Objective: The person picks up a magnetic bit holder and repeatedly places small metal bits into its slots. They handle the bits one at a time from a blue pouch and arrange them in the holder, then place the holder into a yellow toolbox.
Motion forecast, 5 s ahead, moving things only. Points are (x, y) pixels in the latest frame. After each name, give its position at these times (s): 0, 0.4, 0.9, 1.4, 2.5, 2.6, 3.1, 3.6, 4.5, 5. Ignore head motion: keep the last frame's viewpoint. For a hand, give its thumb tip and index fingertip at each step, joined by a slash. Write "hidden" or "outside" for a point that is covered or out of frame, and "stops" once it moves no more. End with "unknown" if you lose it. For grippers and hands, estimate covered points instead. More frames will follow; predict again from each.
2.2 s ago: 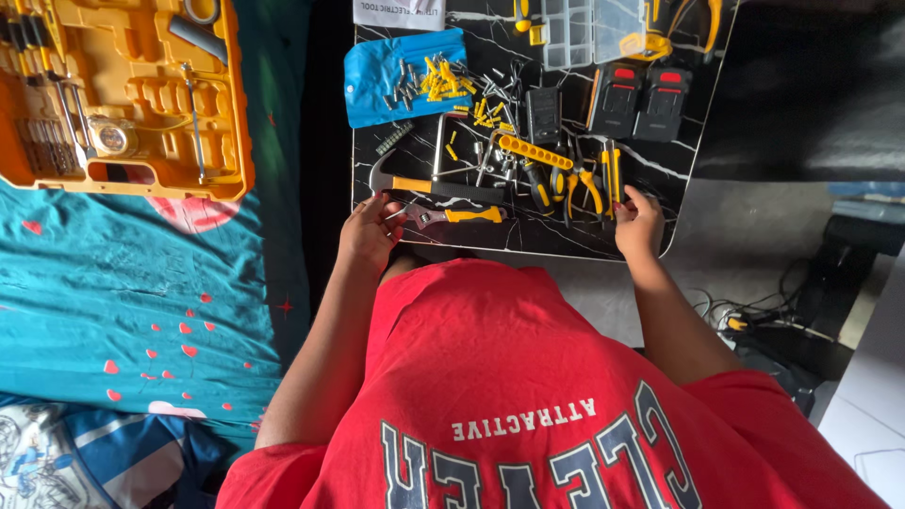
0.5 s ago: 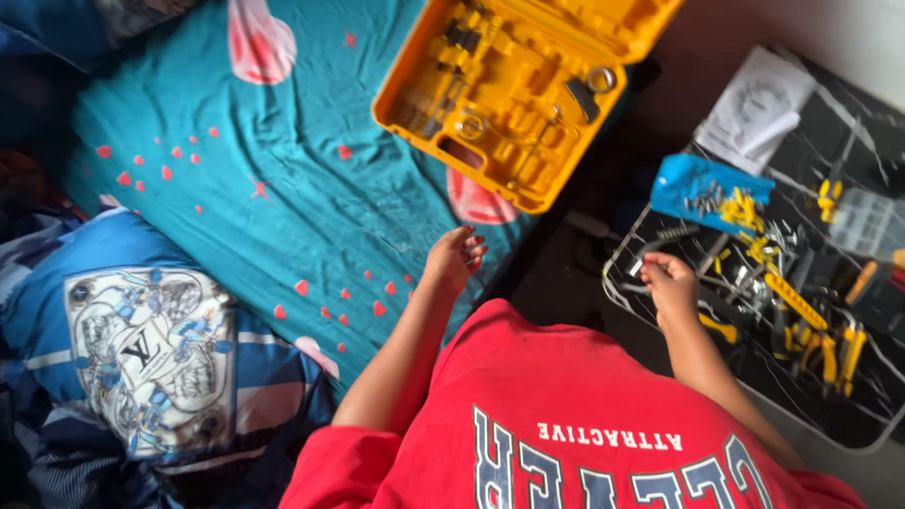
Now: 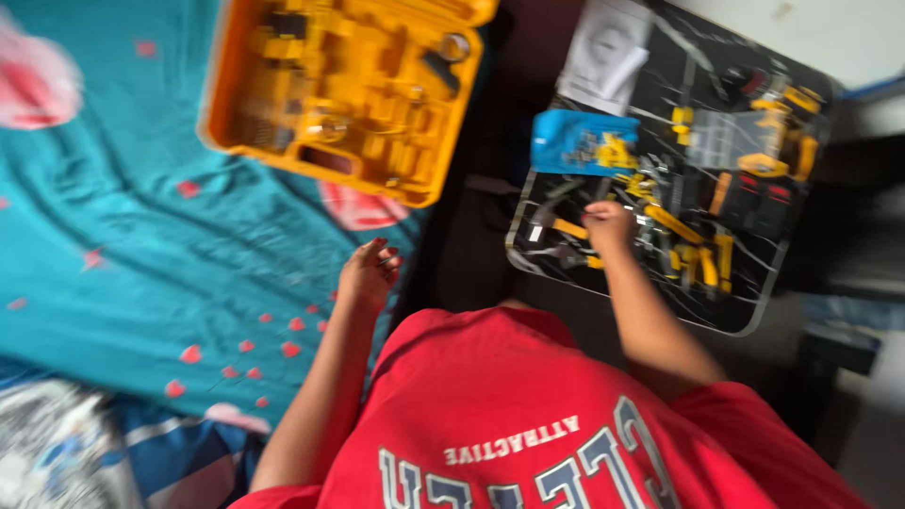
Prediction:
black bit holder strip: (564, 188) (564, 188) (558, 207) (573, 190) (519, 169) (518, 167) (568, 198) stops
left hand: (378, 242)/(380, 244) (443, 235)/(448, 237) (545, 226)/(547, 222) (575, 196)/(574, 198) (520, 182)/(526, 182) (516, 179)/(523, 175) (555, 201)/(550, 193) (556, 213)/(549, 213) stops
right hand: (583, 214)/(587, 204) (556, 199)/(550, 189) (578, 220)/(577, 207) (585, 214)/(590, 205) (561, 176)/(559, 164) (560, 175)/(556, 164) (600, 206)/(594, 198) (616, 175)/(617, 173) (594, 166)/(592, 157) (592, 168)/(594, 163)

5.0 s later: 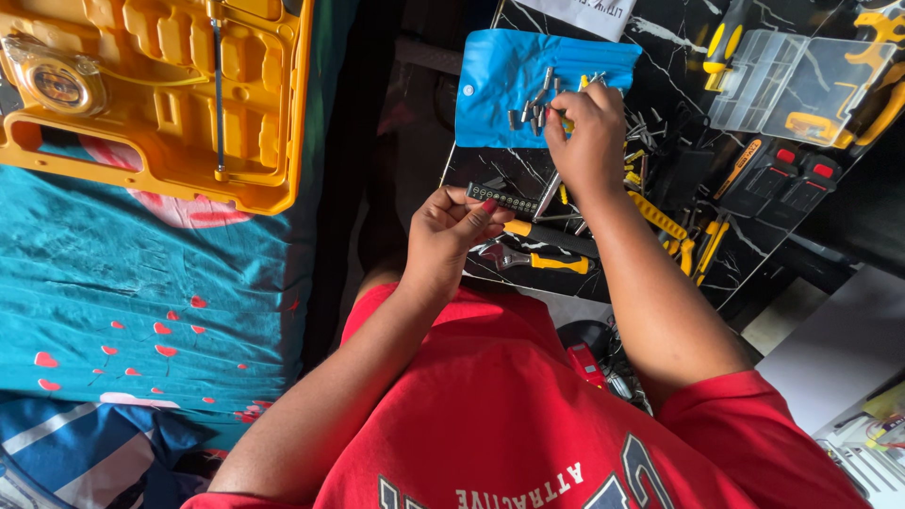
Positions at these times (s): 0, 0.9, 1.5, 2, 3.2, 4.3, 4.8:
black bit holder strip: (502, 198) (548, 235) (500, 231) (484, 221) (480, 215) (503, 248) (517, 257)
small metal screwdriver bit: hidden (588, 192) (515, 229) (502, 191) (494, 189) hidden hidden
left hand: (487, 205)/(476, 203) (532, 229)/(529, 219) (505, 222)/(512, 219) (493, 198)/(500, 198) (483, 192)/(493, 193) (497, 219)/(516, 209) (509, 238)/(525, 219)
right hand: (552, 114)/(556, 107) (601, 213)/(602, 190) (528, 223)/(529, 188) (578, 112)/(572, 103) (519, 125)/(501, 114) (528, 231)/(544, 214) (553, 239)/(553, 200)

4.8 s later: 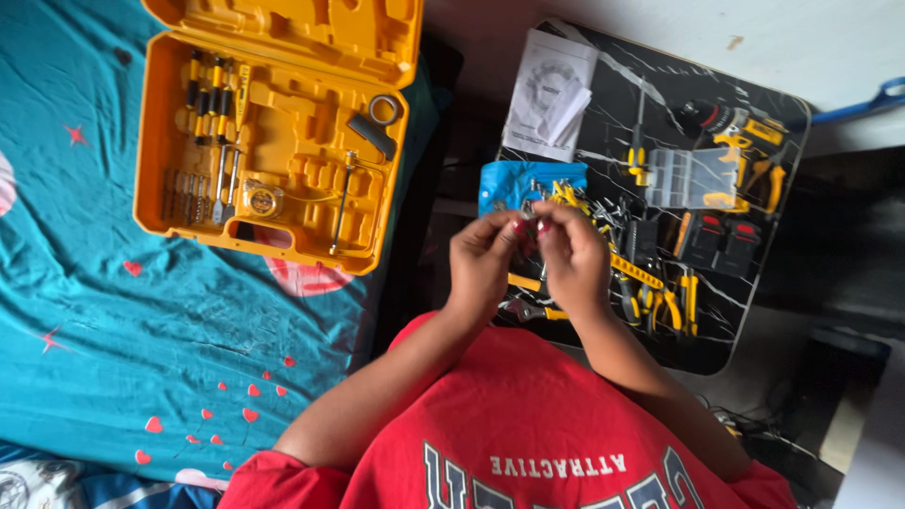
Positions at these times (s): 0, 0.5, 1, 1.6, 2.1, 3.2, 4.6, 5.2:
black bit holder strip: (526, 238) (520, 241) (503, 242) (497, 249) (484, 248) (502, 264) (484, 257) (484, 257)
small metal screwdriver bit: hidden hidden hidden hidden hidden (473, 237) (459, 229) (459, 224)
small metal screwdriver bit: (527, 224) (530, 221) (501, 210) (506, 212) (511, 214) hidden (478, 225) (476, 231)
left hand: (520, 224)/(527, 217) (521, 226)/(527, 216) (493, 225)/(506, 206) (489, 236)/(492, 206) (467, 240)/(471, 220) (479, 243)/(493, 239) (463, 237)/(477, 229) (461, 235)/(476, 226)
right hand: (544, 228)/(540, 206) (538, 227)/(541, 224) (512, 208)/(514, 212) (495, 216)/(491, 217) (532, 218)/(528, 215) (515, 217)/(494, 210) (496, 223)/(501, 216) (490, 224)/(483, 218)

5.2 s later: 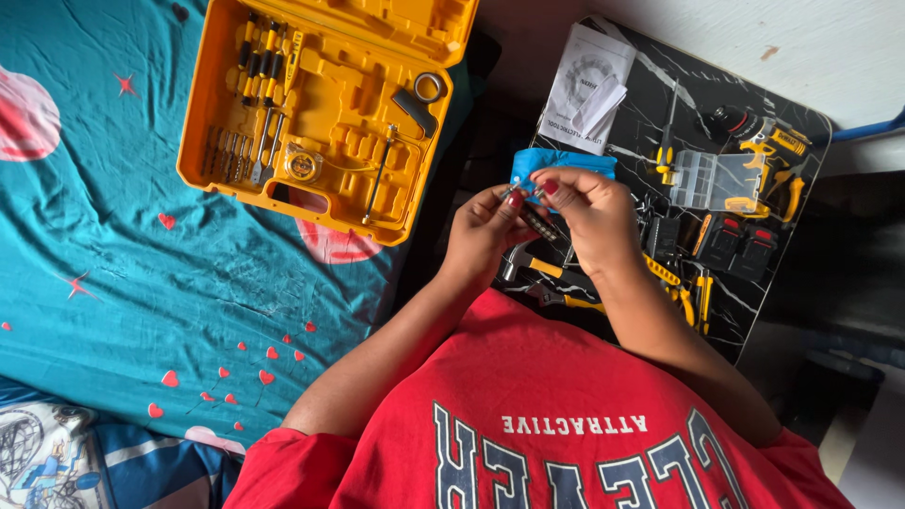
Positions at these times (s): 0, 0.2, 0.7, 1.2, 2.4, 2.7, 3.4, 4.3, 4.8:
black bit holder strip: (534, 221) (539, 225) (537, 226) (535, 224) (546, 222) (547, 214) (553, 222) (559, 232) (566, 206)
small metal screwdriver bit: (513, 187) (518, 194) (517, 195) (515, 193) (523, 191) (520, 195) (527, 199) (536, 202) (538, 188)
left hand: (516, 196)/(529, 191) (520, 197)/(535, 197) (523, 197)/(536, 202) (513, 200)/(532, 187) (516, 203)/(536, 188) (513, 208)/(528, 191) (521, 210)/(531, 199) (530, 213)/(539, 202) (534, 202)/(543, 187)
right hand: (549, 184)/(540, 179) (550, 189)/(541, 185) (570, 184)/(558, 181) (555, 189)/(554, 194) (591, 178)/(568, 165) (594, 177)/(580, 165) (556, 196)/(563, 191) (552, 210)/(551, 212) (567, 221)/(564, 195)

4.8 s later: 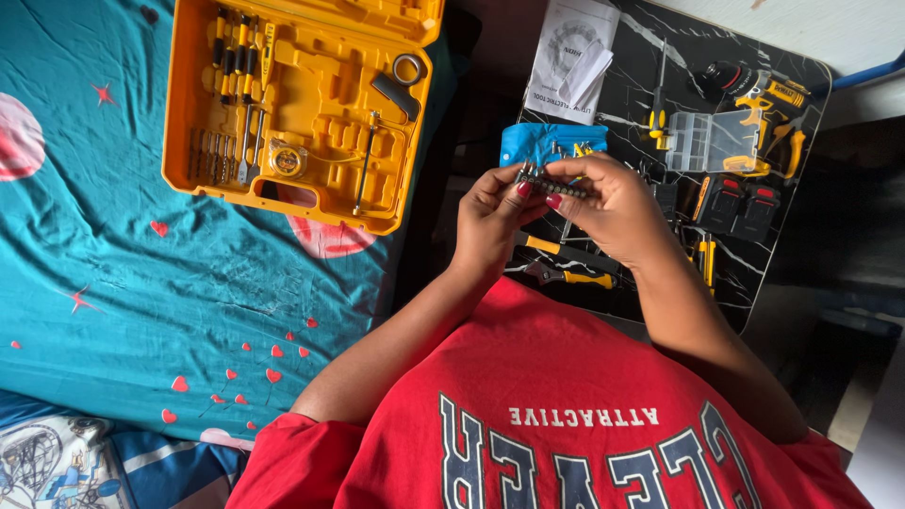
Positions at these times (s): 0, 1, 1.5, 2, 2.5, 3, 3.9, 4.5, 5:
black bit holder strip: (554, 185) (541, 185) (547, 180) (545, 181) (542, 185) (543, 179) (529, 203) (537, 208) (555, 210)
small metal screwdriver bit: (525, 168) (507, 175) (509, 174) (511, 173) (506, 176) (510, 168) hidden hidden hidden
small metal screwdriver bit: (532, 170) (516, 174) (517, 173) (518, 172) (513, 176) (517, 167) hidden hidden hidden
small metal screwdriver bit: (539, 173) (523, 176) (523, 174) (523, 172) (521, 177) (524, 168) hidden hidden hidden
left hand: (522, 183)/(531, 167) (521, 195)/(511, 162) (522, 196)/(518, 159) (518, 197)/(517, 164) (516, 198)/(518, 168) (515, 195)/(499, 148) (514, 184)/(518, 177) (519, 187)/(528, 183) (537, 190)/(546, 181)
right hand: (556, 200)/(552, 174) (549, 190)/(544, 175) (560, 183)/(553, 172) (551, 187)/(549, 173) (548, 189)/(546, 175) (548, 189)/(549, 172) (537, 173)/(535, 173) (546, 174)/(542, 175) (558, 174)/(557, 173)

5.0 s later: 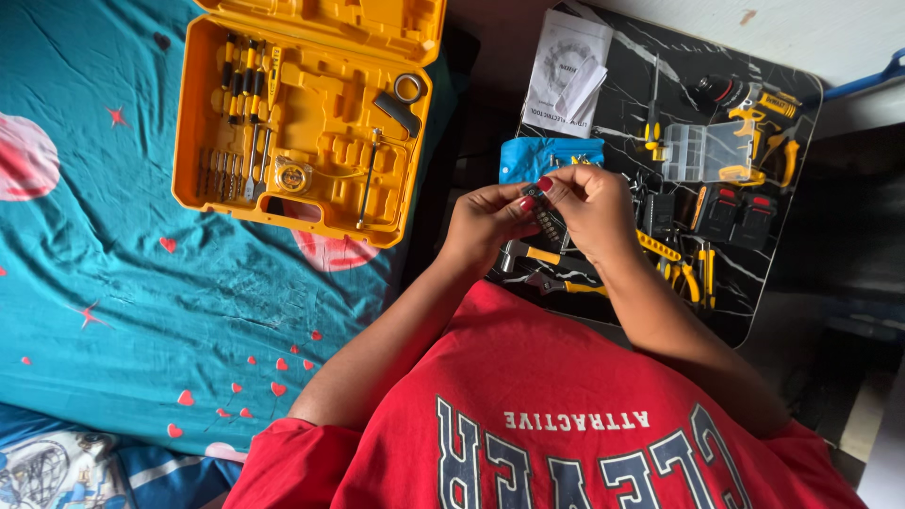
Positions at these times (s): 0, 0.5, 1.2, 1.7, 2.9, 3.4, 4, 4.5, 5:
black bit holder strip: (543, 218) (541, 193) (545, 192) (552, 195) (557, 194) (550, 197) (571, 167) (584, 160) (598, 159)
small metal screwdriver bit: hidden (513, 176) (521, 179) (531, 192) (534, 188) (527, 190) (546, 162) (568, 127) (593, 122)
small metal screwdriver bit: hidden (520, 177) (527, 179) (536, 191) (539, 188) (532, 190) (550, 165) (573, 132) (597, 128)
small metal screwdriver bit: hidden (527, 180) (533, 181) (541, 191) (543, 188) (537, 191) (555, 168) (577, 138) (600, 135)
small metal screwdriver bit: hidden hidden hidden hidden hidden hidden (609, 169) (627, 177) (631, 185)
left hand: (525, 199)/(533, 190) (513, 192)/(514, 181) (522, 192)/(521, 185) (536, 201)/(533, 198) (538, 197)/(537, 194) (531, 198)/(529, 196) (546, 163)/(547, 154) (588, 173)/(570, 127) (603, 178)/(587, 115)
right hand: (544, 183)/(544, 182) (568, 202)/(561, 193) (590, 209)/(585, 205) (598, 168)/(596, 157) (571, 161)/(573, 153) (571, 159)/(575, 154) (626, 172)/(621, 163) (641, 182)/(637, 169) (644, 184)/(643, 174)

